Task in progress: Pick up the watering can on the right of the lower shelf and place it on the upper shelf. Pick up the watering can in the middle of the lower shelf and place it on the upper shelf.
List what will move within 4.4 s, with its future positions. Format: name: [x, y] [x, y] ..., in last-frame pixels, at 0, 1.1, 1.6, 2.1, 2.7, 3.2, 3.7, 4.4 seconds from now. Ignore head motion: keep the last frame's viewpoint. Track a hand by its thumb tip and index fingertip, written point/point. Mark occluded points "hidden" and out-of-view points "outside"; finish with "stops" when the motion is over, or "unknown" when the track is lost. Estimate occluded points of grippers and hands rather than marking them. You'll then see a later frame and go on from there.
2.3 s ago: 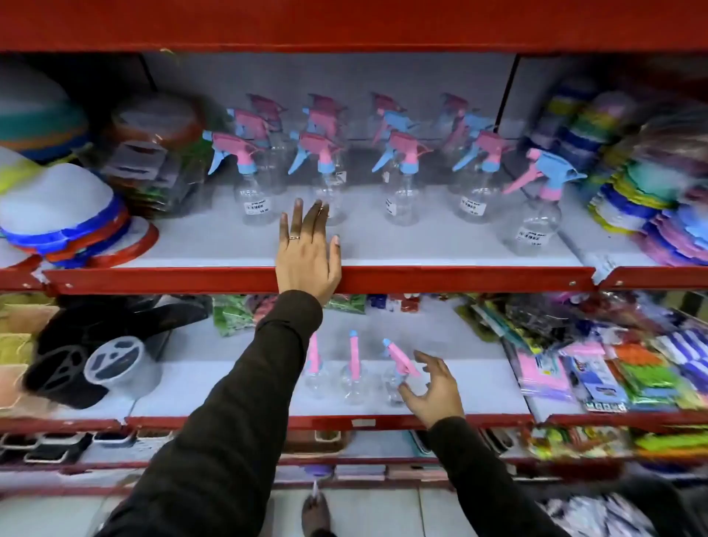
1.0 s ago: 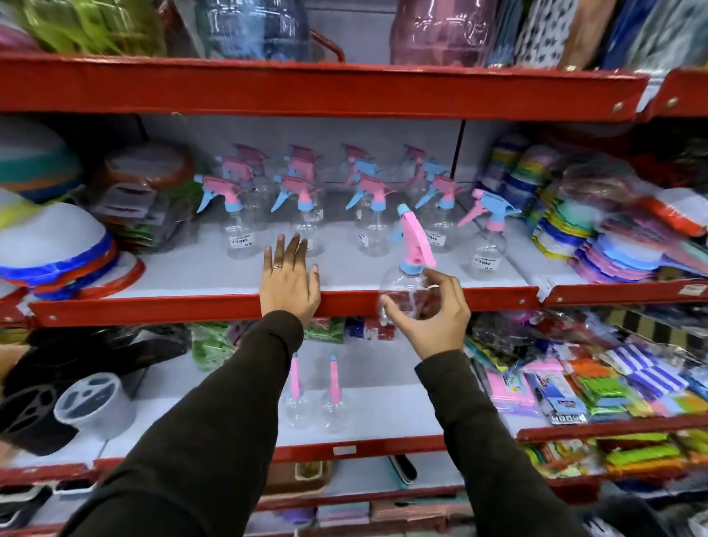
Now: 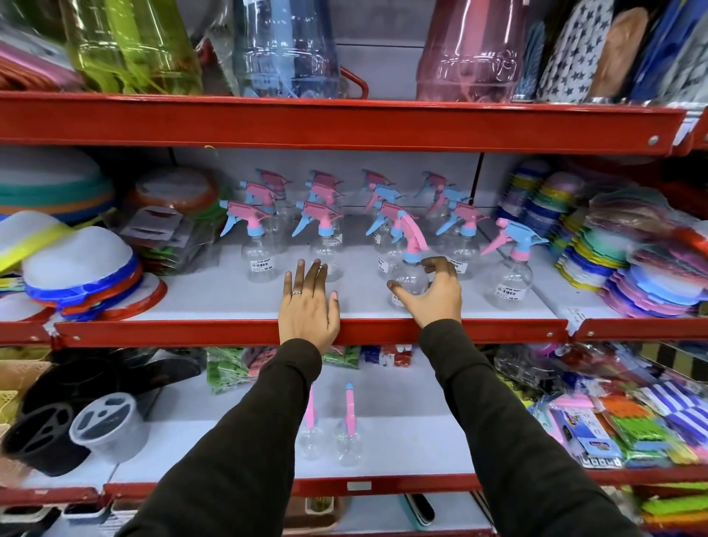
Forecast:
clear spray bottle with pink head: [350, 430] [350, 430] [350, 430] [351, 424] [343, 374] [329, 267] [323, 266] [319, 266]
left hand: [331, 294]/[321, 267] [332, 294]/[321, 267] [267, 301]/[262, 271] [251, 300]/[245, 272] stops
right hand: [391, 282]/[422, 267] [394, 286]/[424, 259] [381, 393]/[377, 378] [330, 453]/[353, 430] [316, 404]/[344, 372] [306, 294]/[334, 266] [300, 287]/[334, 264] [299, 279]/[337, 257]

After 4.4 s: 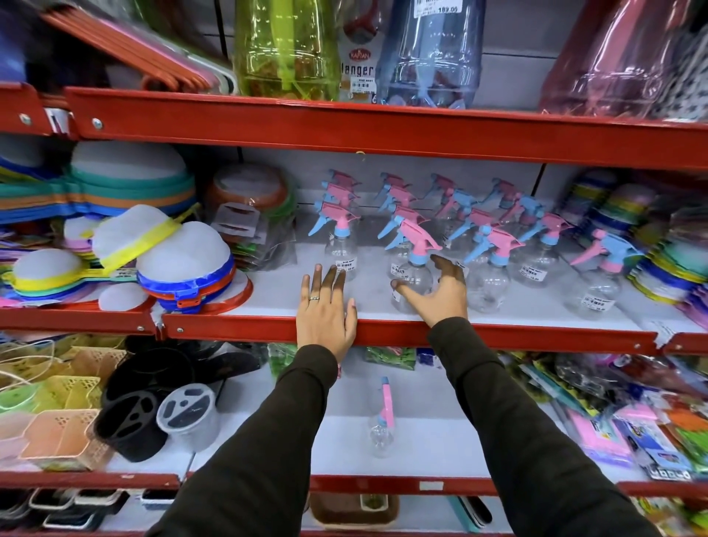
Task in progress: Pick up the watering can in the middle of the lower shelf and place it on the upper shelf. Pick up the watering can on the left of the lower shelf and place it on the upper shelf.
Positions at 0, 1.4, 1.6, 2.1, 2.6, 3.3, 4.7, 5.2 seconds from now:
clear spray bottle with pink head: [384, 422] [386, 417] [383, 416] [379, 414] [361, 340] [341, 265] stops
left hand: [350, 299]/[338, 274] [306, 295]/[291, 274] [305, 295]/[291, 273] [306, 295]/[291, 274] [305, 296]/[291, 276] [305, 295]/[293, 272] [320, 277]/[327, 293] [326, 279]/[331, 289]
right hand: [397, 281]/[428, 262] [376, 446]/[388, 416] [368, 443]/[382, 422] [361, 442]/[380, 413] [346, 372]/[367, 344] [327, 289]/[352, 269] [357, 286]/[360, 268] [355, 290]/[358, 264]

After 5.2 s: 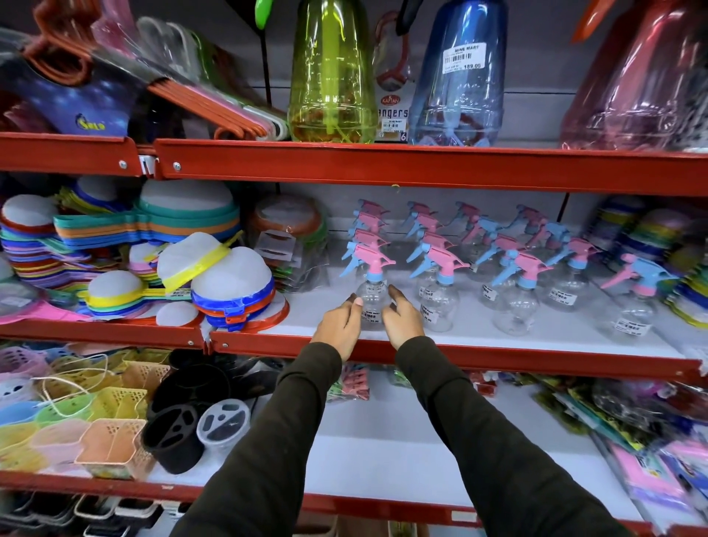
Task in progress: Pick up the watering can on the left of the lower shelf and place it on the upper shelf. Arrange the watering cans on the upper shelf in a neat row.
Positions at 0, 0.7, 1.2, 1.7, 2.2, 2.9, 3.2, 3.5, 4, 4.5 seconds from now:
clear spray bottle with pink head: [520, 293] [520, 293] [520, 293] [520, 293] [533, 295] [605, 302] stops
clear spray bottle with blue head: [637, 299] [637, 299] [637, 299] [637, 299] [637, 299] [637, 299] [637, 299] [632, 301] [602, 299] [612, 300]
left hand: [359, 300]/[363, 310] [435, 296]/[417, 289] [438, 296]/[437, 300] [453, 310]/[443, 297] [524, 298]/[498, 295] [559, 317]/[550, 311] [620, 313]/[605, 308] [638, 308]/[604, 304] [606, 308]/[583, 307] [613, 314]/[581, 310]
right hand: [387, 310]/[389, 286] [467, 314]/[471, 295] [463, 314]/[461, 296] [511, 320]/[505, 299] [546, 314]/[538, 298] [610, 327]/[601, 305] [659, 328]/[660, 306] [665, 324]/[660, 309] [632, 317]/[617, 303] [647, 318]/[638, 299]

